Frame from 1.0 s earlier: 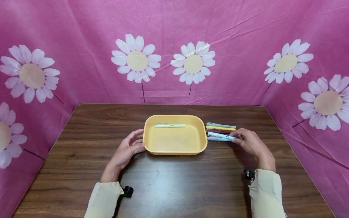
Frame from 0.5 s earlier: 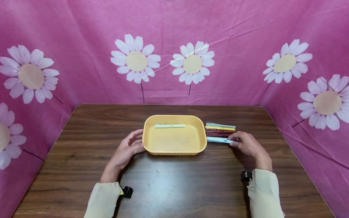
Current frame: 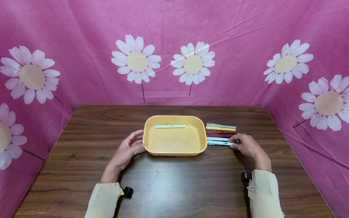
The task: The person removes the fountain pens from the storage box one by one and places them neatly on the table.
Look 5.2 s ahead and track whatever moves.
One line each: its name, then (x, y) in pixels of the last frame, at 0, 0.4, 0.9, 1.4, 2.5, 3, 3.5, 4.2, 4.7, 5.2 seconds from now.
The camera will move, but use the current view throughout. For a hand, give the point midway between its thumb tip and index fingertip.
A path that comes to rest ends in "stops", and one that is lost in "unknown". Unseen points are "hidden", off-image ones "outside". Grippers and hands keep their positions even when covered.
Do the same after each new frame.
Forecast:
pale green fountain pen: (170, 126) (170, 126) (170, 126) (170, 126) (170, 126) (170, 126) (170, 126) (171, 132) stops
right hand: (234, 145) (235, 145) (236, 144) (234, 139) (188, 121) (176, 123) (174, 125) (175, 133) stops

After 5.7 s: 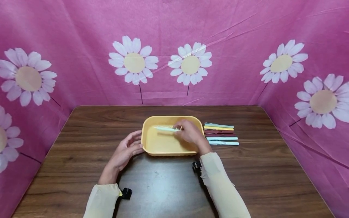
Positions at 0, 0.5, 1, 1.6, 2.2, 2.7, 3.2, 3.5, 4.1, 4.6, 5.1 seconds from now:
pale green fountain pen: (172, 130) (177, 127) (189, 124) (199, 122) (205, 121) (207, 121) (210, 121) (213, 120) (215, 122) stops
right hand: (177, 132) (184, 128) (195, 125) (206, 124) (212, 123) (214, 123) (218, 123) (221, 122) (222, 122) stops

